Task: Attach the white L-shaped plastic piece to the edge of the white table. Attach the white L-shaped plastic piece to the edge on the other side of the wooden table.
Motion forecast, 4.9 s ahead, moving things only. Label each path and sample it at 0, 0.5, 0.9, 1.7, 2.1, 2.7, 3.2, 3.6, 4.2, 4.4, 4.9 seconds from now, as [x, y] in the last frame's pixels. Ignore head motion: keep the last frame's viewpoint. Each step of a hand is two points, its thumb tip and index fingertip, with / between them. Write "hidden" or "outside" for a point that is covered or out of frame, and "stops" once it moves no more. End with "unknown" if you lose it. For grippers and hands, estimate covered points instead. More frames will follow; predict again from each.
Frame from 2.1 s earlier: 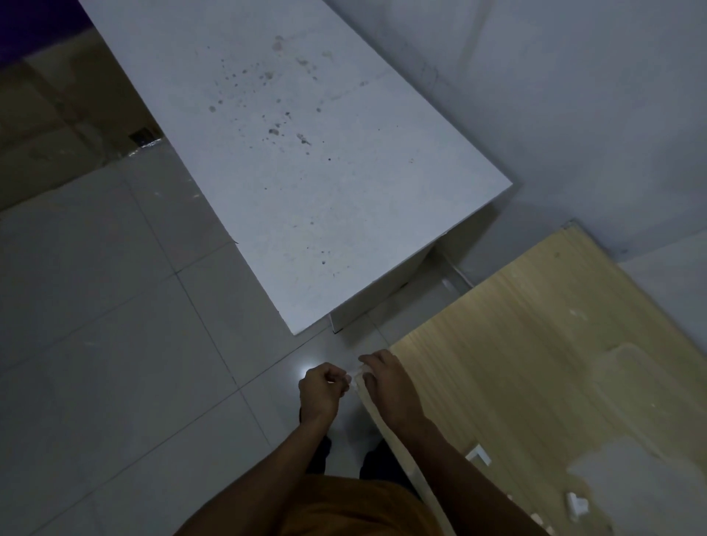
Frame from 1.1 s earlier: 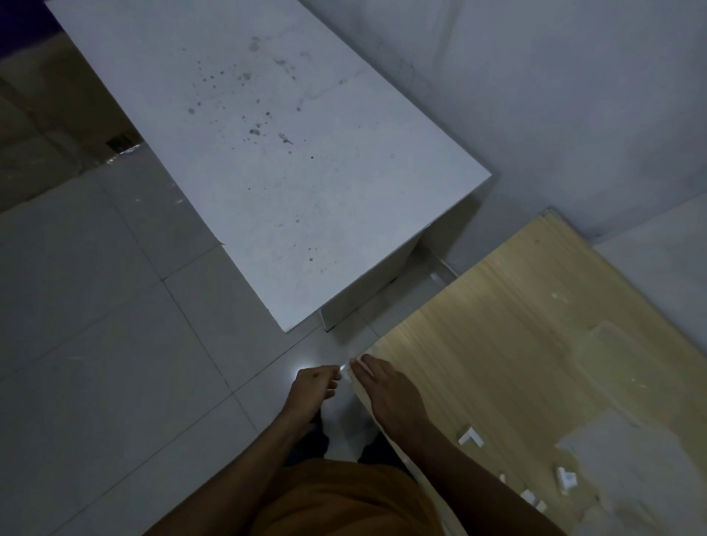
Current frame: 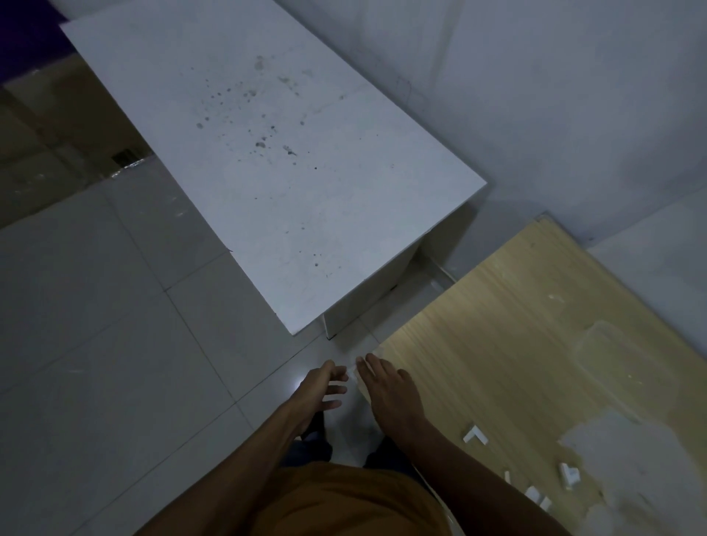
white L-shaped plastic corner guard: hidden hidden hidden [485, 495] [485, 495] [485, 495] [485, 495] [486, 496] [556, 534] outside outside
left hand: [334, 367]/[348, 372] [330, 365]/[347, 371] [331, 370]/[349, 374] [334, 370]/[348, 376] [345, 380]/[349, 376] [433, 446]/[449, 453] [480, 507]/[480, 486] [486, 506]/[488, 482] outside/[565, 534] outside outside
right hand: [372, 388]/[362, 353] [370, 402]/[357, 360] [370, 411]/[359, 369] [376, 410]/[360, 372] [404, 425]/[403, 392] outside/[517, 535] outside outside outside outside outside

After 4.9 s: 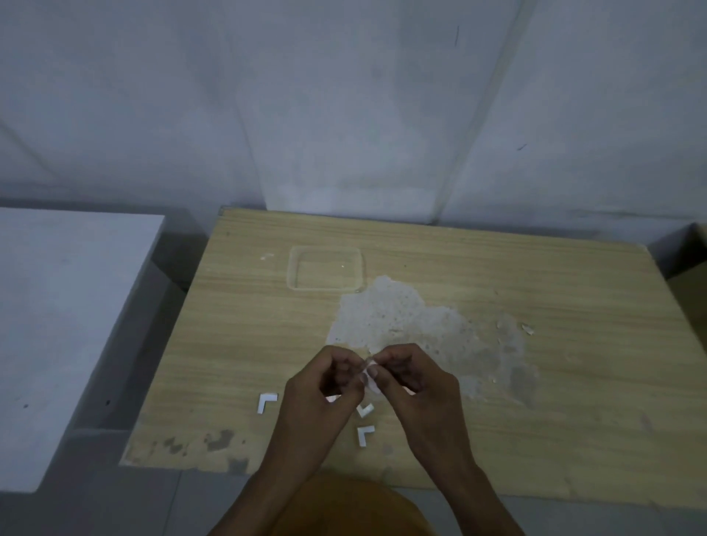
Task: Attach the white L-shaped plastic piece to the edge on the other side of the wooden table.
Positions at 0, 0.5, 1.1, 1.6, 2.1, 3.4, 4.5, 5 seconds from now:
white L-shaped plastic corner guard: [368, 370] [365, 348] [373, 349] [370, 345] [372, 351] [359, 358] [360, 346] [355, 343]
left hand: [362, 376]/[366, 372] [369, 358]/[368, 356] [367, 350]/[370, 347] [369, 353]/[371, 348] [359, 354]/[374, 347] [354, 359]/[357, 349] [358, 353]/[353, 344] [352, 346]/[347, 345]
right hand: [372, 369]/[371, 366] [375, 353]/[369, 343] [378, 341]/[381, 330] [375, 353]/[370, 334] [380, 358]/[375, 333] [374, 361]/[364, 345] [373, 362]/[371, 355] [359, 369]/[363, 364]

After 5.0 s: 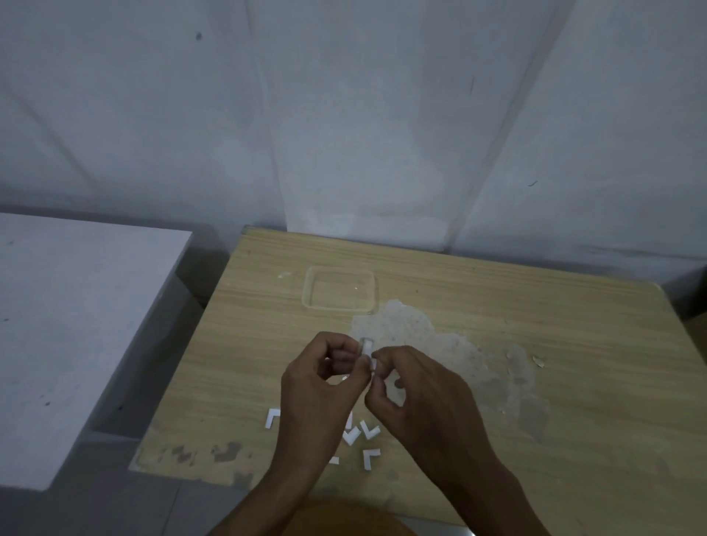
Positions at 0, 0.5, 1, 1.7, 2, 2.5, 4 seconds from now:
white L-shaped plastic corner guard: [369, 355] [369, 351] [379, 345] [372, 346] [365, 351] [354, 366] [353, 404]
left hand: [366, 358]/[361, 356] [367, 355]/[361, 351] [381, 351]/[374, 345] [371, 350]/[372, 347] [368, 353]/[368, 354] [352, 367]/[351, 365] [349, 405]/[355, 388]
right hand: [372, 379]/[376, 375] [392, 372]/[392, 353] [392, 357]/[392, 351] [379, 367]/[379, 366] [373, 378]/[374, 376] [388, 390]/[390, 392] [359, 412]/[356, 400]

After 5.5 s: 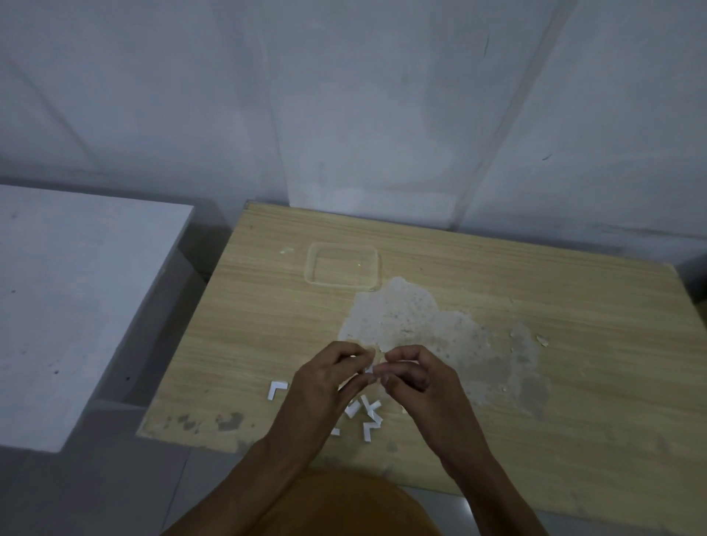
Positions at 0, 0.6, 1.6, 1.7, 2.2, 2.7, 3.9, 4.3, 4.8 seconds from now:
white L-shaped plastic corner guard: [370, 370] [374, 361] [398, 397] [399, 397] [387, 402] [389, 370] [668, 317] [685, 305] [684, 270]
small white backing strip: hidden [372, 354] [333, 380] [332, 378] [328, 381] hidden hidden hidden hidden
left hand: [368, 381]/[375, 357] [368, 364]/[375, 350] [322, 382]/[327, 386] [319, 383]/[325, 382] [322, 366]/[330, 370] [389, 371]/[392, 369] [662, 315]/[676, 312] [653, 285]/[652, 283] [653, 268]/[653, 262]
right hand: [383, 375]/[383, 363] [372, 367]/[374, 368] [394, 395]/[390, 392] [395, 397]/[390, 390] [380, 405]/[378, 390] [390, 373]/[393, 357] [658, 328]/[671, 315] [688, 307]/[693, 302] [687, 271]/[688, 268]

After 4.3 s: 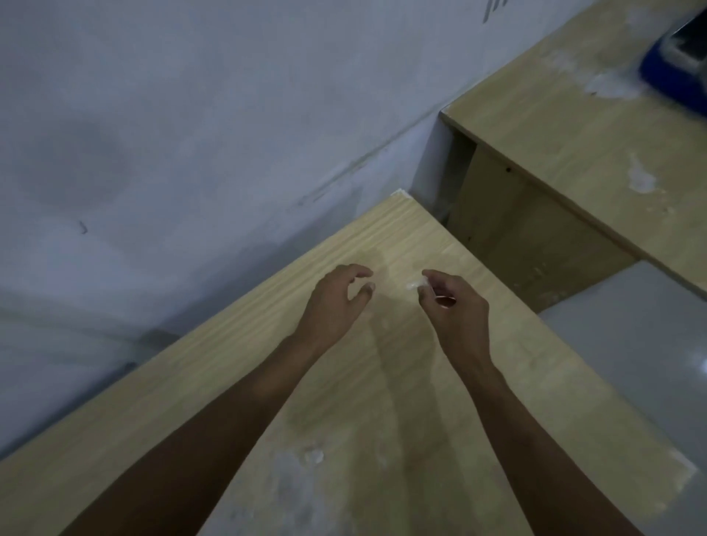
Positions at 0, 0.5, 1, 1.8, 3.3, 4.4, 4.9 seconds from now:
white L-shaped plastic corner guard: [416, 285] [408, 198] [400, 188] [399, 191] [407, 194] [403, 191] [401, 189]
left hand: [371, 284]/[372, 273] [384, 214]/[382, 203] [386, 206]/[389, 190] [385, 209]/[390, 191] [397, 194]/[402, 180] [389, 191]/[400, 183] [389, 185]/[403, 183]
right hand: [420, 287]/[422, 271] [410, 200]/[411, 191] [402, 189]/[403, 179] [403, 184]/[400, 183] [420, 199]/[405, 187] [419, 204]/[408, 187] [422, 208]/[409, 184]

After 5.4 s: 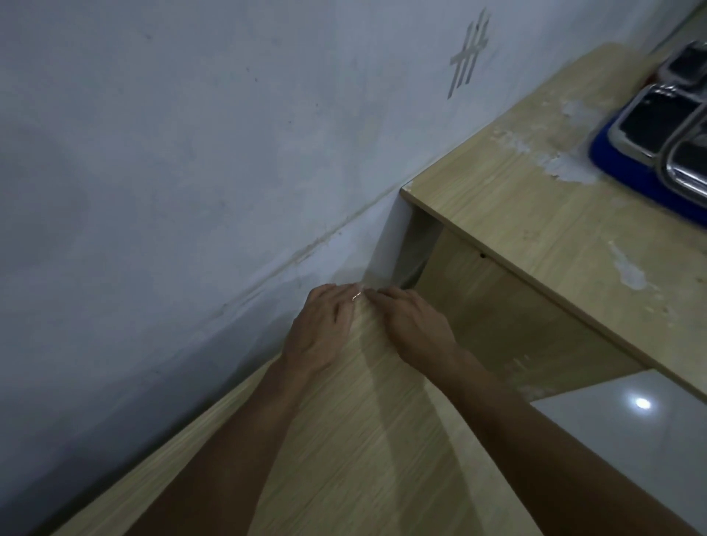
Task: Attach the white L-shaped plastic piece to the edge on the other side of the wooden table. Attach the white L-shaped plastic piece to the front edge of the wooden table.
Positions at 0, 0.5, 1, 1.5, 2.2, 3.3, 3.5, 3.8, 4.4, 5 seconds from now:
left hand: [340, 292]/[347, 280] [357, 328]/[351, 287] [356, 328]/[349, 287] [355, 330]/[350, 290] [336, 482]/[324, 420] unknown
right hand: [382, 306]/[365, 282] [374, 318]/[372, 284] [373, 316]/[364, 280] [385, 324]/[375, 292] [408, 490]/[394, 436] unknown

